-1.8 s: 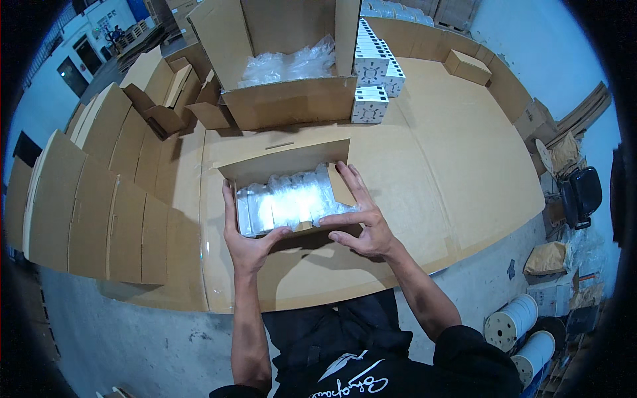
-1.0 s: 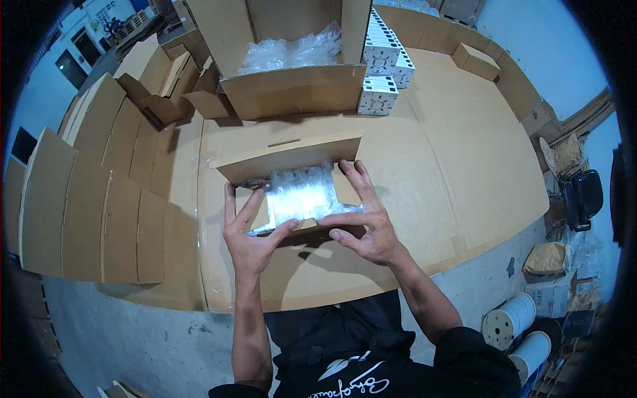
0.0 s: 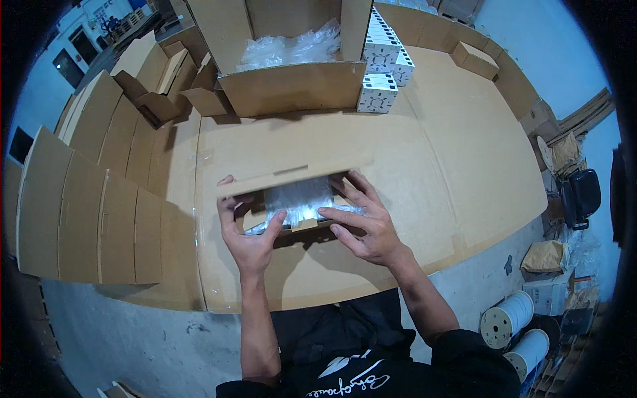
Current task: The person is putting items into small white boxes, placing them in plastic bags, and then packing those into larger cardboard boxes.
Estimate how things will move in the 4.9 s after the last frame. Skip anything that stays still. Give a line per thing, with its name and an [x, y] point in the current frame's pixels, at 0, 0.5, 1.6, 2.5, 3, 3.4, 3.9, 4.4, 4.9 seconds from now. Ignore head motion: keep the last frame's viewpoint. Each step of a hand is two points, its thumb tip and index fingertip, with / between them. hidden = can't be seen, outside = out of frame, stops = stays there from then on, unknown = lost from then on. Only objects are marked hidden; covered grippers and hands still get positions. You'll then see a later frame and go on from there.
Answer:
left hand: [283, 214]/[244, 189] [289, 227]/[250, 206] [254, 229]/[256, 220] [296, 240]/[287, 221] [301, 236]/[292, 221] [296, 234]/[293, 224] [296, 226]/[293, 221] [293, 222]/[292, 219] [291, 221]/[293, 217]
right hand: [335, 228]/[323, 214] [328, 244]/[323, 224] [362, 220]/[364, 205] [325, 241]/[324, 234] [319, 238]/[321, 232] [318, 236]/[320, 230] [320, 222]/[321, 216] [348, 211]/[353, 206] [347, 162]/[341, 118]

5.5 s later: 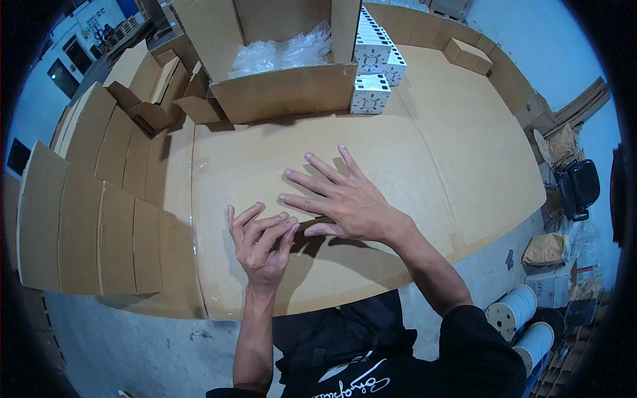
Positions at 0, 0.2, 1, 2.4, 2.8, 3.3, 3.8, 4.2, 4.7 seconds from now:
cardboard box packed with bagged white boxes: [297, 195] [295, 195] [296, 194] [66, 102] hidden [48, 89] [54, 101] [62, 109] [67, 105]
left hand: [293, 228]/[293, 223] [293, 228]/[293, 222] [268, 235]/[260, 222] [96, 154]/[56, 156] unknown
right hand: [305, 233]/[284, 196] [307, 231]/[295, 210] [339, 218]/[341, 205] [380, 165]/[367, 153] [376, 167]/[365, 155] [379, 169]/[365, 160] [379, 168]/[363, 161] stops

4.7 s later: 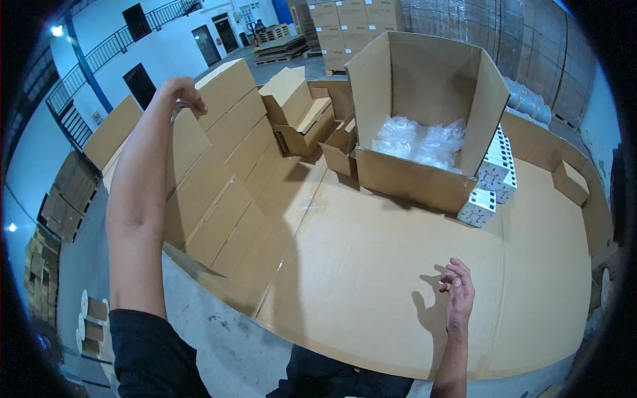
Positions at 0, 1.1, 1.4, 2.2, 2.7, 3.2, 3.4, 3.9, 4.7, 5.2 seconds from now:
empty cardboard box with open lid: [340, 149] [340, 149] [340, 149] [344, 118] [293, 51] [278, 150] [313, 206] [325, 235] [331, 208] [333, 200]
left hand: [203, 114]/[191, 103] [290, 95]/[271, 76] [287, 92]/[276, 77] [332, 111]/[331, 108] [264, 52]/[253, 49] [255, 186]/[203, 171] [295, 241]/[243, 222] [307, 296]/[263, 272] [345, 261]/[307, 234] [354, 256]/[316, 227]
right hand: [456, 277]/[448, 268] [449, 288]/[444, 288] [450, 285]/[444, 286] [446, 288]/[442, 288] [433, 279]/[432, 274] [337, 270]/[359, 229] [333, 270]/[356, 229] [380, 229]/[377, 215] [368, 200]/[369, 188] [370, 189]/[371, 179]

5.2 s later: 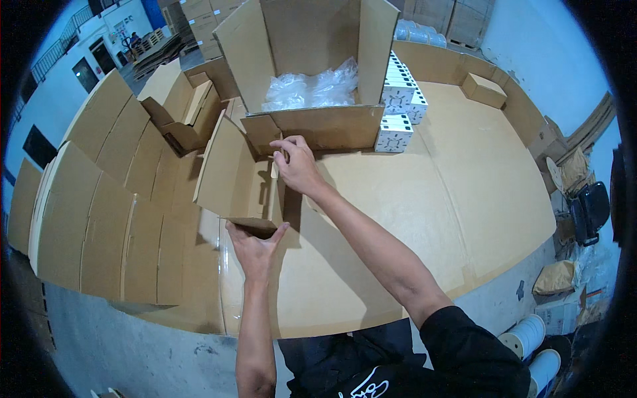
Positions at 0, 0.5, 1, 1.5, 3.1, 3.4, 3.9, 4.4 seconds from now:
small white box with logo: hidden hidden [417, 113] [407, 112] [338, 162] [342, 166] stops
left hand: [287, 226]/[238, 214] [295, 266]/[260, 246] [334, 206]/[331, 189] [328, 204]/[326, 186] [329, 170]/[315, 148] [328, 176]/[322, 158] [326, 161]/[320, 149] [332, 92]/[323, 79]
right hand: [276, 153]/[274, 143] [296, 160]/[299, 146] [421, 123]/[421, 110] [413, 119]/[417, 102] [352, 177]/[357, 167] [359, 178]/[365, 166] [374, 177]/[376, 158] [370, 180]/[371, 169]

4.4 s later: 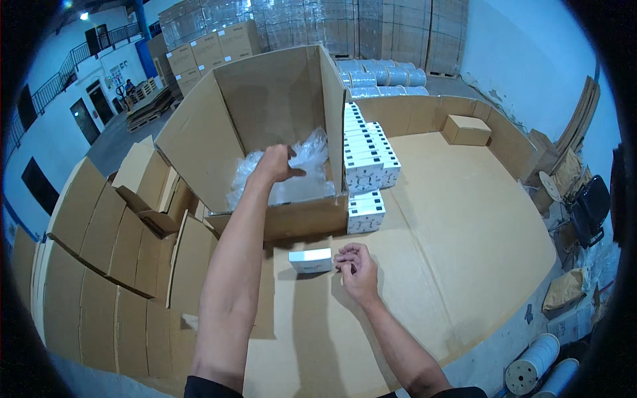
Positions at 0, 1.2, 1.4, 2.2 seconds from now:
clear plastic bag: [297, 181] [288, 169] [282, 132] [289, 147]
left hand: [300, 170]/[291, 155] [249, 140]/[252, 143] [247, 110]/[248, 108] [266, 129]/[262, 127]

